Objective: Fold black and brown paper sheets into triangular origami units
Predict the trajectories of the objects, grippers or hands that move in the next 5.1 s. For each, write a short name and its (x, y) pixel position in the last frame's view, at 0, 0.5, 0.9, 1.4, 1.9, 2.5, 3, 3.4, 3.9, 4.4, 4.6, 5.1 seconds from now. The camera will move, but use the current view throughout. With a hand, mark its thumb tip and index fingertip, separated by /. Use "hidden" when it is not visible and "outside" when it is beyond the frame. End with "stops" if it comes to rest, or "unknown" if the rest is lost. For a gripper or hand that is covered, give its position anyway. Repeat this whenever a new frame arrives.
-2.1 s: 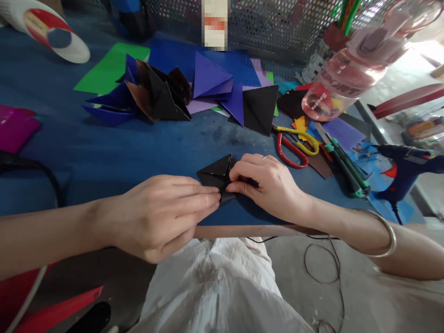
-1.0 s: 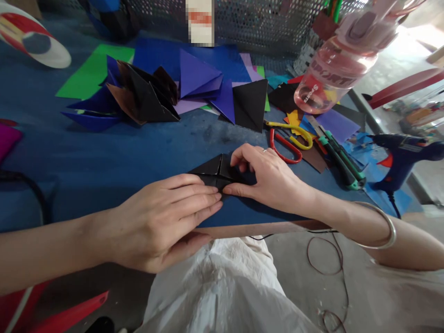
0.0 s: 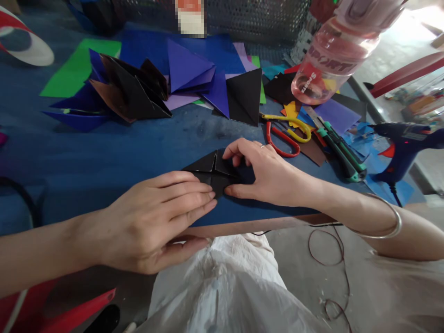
black folded origami paper: (213, 173) (213, 172) (213, 172) (213, 174) (211, 174) (199, 120) (198, 112) (207, 117) (217, 132) (208, 117) (209, 118) (205, 126)
left hand: (203, 232)/(219, 208) (194, 232)/(216, 211) (187, 235)/(208, 217) (192, 228)/(212, 219) (208, 180)/(213, 147) (187, 130)/(186, 91) (192, 133)/(185, 104) (204, 141)/(199, 111) (209, 155)/(206, 116) (196, 132)/(205, 131) (194, 128)/(204, 131) (193, 129)/(190, 117)
right hand: (229, 189)/(226, 162) (241, 181)/(228, 163) (248, 179)/(227, 163) (246, 161)/(229, 153) (221, 182)/(226, 168) (218, 116)/(215, 111) (210, 138)/(220, 115) (216, 145)/(221, 115) (208, 152)/(222, 105) (235, 138)/(230, 91) (239, 126)/(227, 98) (234, 129)/(217, 119)

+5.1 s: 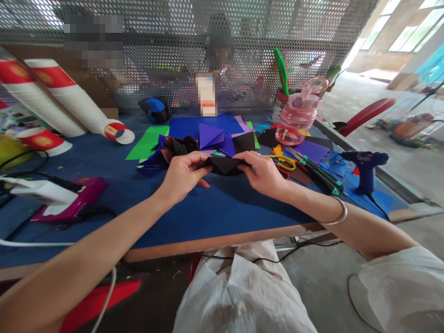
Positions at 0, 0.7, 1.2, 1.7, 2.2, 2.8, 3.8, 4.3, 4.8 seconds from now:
black folded origami paper: (225, 166) (222, 162) (226, 170) (230, 164) (230, 165) (226, 193) (230, 199) (227, 189) (230, 185)
left hand: (219, 168)/(216, 162) (216, 169)/(225, 170) (222, 179)/(221, 167) (211, 180)/(223, 170) (203, 170)/(223, 153) (205, 203)/(221, 195) (213, 204)/(222, 206) (215, 189)/(203, 202) (215, 195)/(232, 189)
right hand: (241, 166)/(231, 161) (241, 165)/(230, 158) (239, 165)/(233, 168) (242, 151)/(260, 167) (247, 168)/(231, 162) (240, 202)/(235, 200) (246, 207)/(246, 202) (236, 186)/(241, 185) (237, 187)/(238, 176)

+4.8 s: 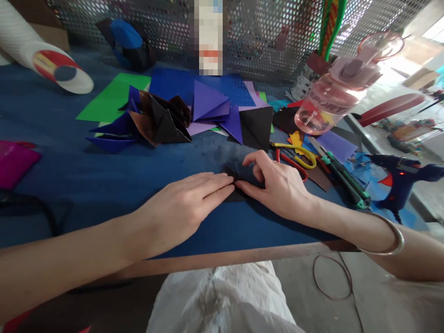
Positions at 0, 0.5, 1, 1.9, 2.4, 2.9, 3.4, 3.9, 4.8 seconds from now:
black folded origami paper: (232, 181) (233, 181) (227, 181) (229, 188) (229, 187) (235, 184) (228, 196) (229, 197) (221, 187)
left hand: (210, 196)/(234, 187) (206, 196)/(233, 191) (197, 214)/(228, 203) (168, 225)/(213, 214) (173, 223)/(207, 212) (225, 177)/(230, 179) (193, 189)/(217, 189) (207, 210)/(218, 205) (208, 191)/(203, 189)
right hand: (239, 183)/(243, 168) (246, 184)/(232, 185) (249, 208)/(234, 202) (276, 206)/(258, 203) (288, 204)/(275, 209) (273, 174)/(246, 167) (253, 202)/(253, 203) (251, 211)/(242, 203) (233, 182)/(236, 168)

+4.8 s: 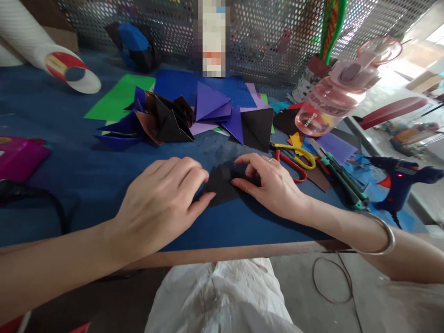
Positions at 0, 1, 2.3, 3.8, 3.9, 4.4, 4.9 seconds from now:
black folded origami paper: (222, 185) (225, 185) (222, 192) (230, 185) (230, 189) stops
left hand: (209, 188)/(204, 186) (188, 216)/(212, 212) (187, 166)/(206, 173) (222, 205)/(224, 187) (227, 217)/(227, 188) (218, 193)/(225, 195) (205, 198)/(229, 210)
right hand: (234, 180)/(236, 167) (254, 201)/(238, 196) (243, 184)/(235, 157) (250, 197)/(243, 201) (247, 201)/(243, 203) (252, 196)/(239, 195) (248, 210)/(243, 206)

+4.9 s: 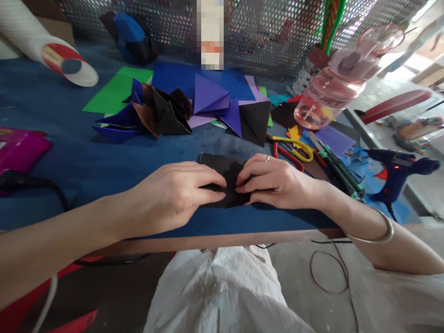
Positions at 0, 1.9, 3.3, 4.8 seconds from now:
black folded origami paper: (228, 180) (235, 179) (231, 175) (242, 174)
left hand: (202, 188)/(225, 200) (216, 193)/(223, 200) (205, 202)/(231, 204) (223, 191)/(239, 183)
right hand: (244, 200)/(239, 197) (252, 170)/(242, 150) (239, 189)/(249, 186) (243, 192)/(241, 158)

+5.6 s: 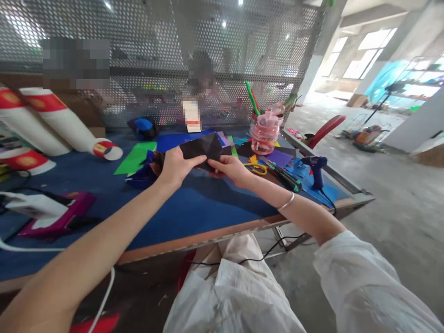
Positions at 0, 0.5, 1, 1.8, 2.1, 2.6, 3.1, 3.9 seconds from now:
black folded origami paper: (203, 150) (204, 156) (206, 156) (209, 155) (207, 155) (210, 157) (212, 158) (212, 162)
left hand: (208, 157)/(200, 150) (196, 151)/(188, 137) (198, 157)/(192, 142) (198, 158)/(192, 145) (199, 158)/(195, 144) (205, 167)/(208, 159) (202, 167)/(206, 159) (203, 168)/(207, 152)
right hand: (204, 160)/(212, 165) (204, 165)/(212, 168) (205, 165)/(215, 169) (208, 164)/(214, 164) (210, 164)/(214, 163) (210, 166)/(214, 164) (213, 168)/(215, 166) (214, 173)/(211, 171)

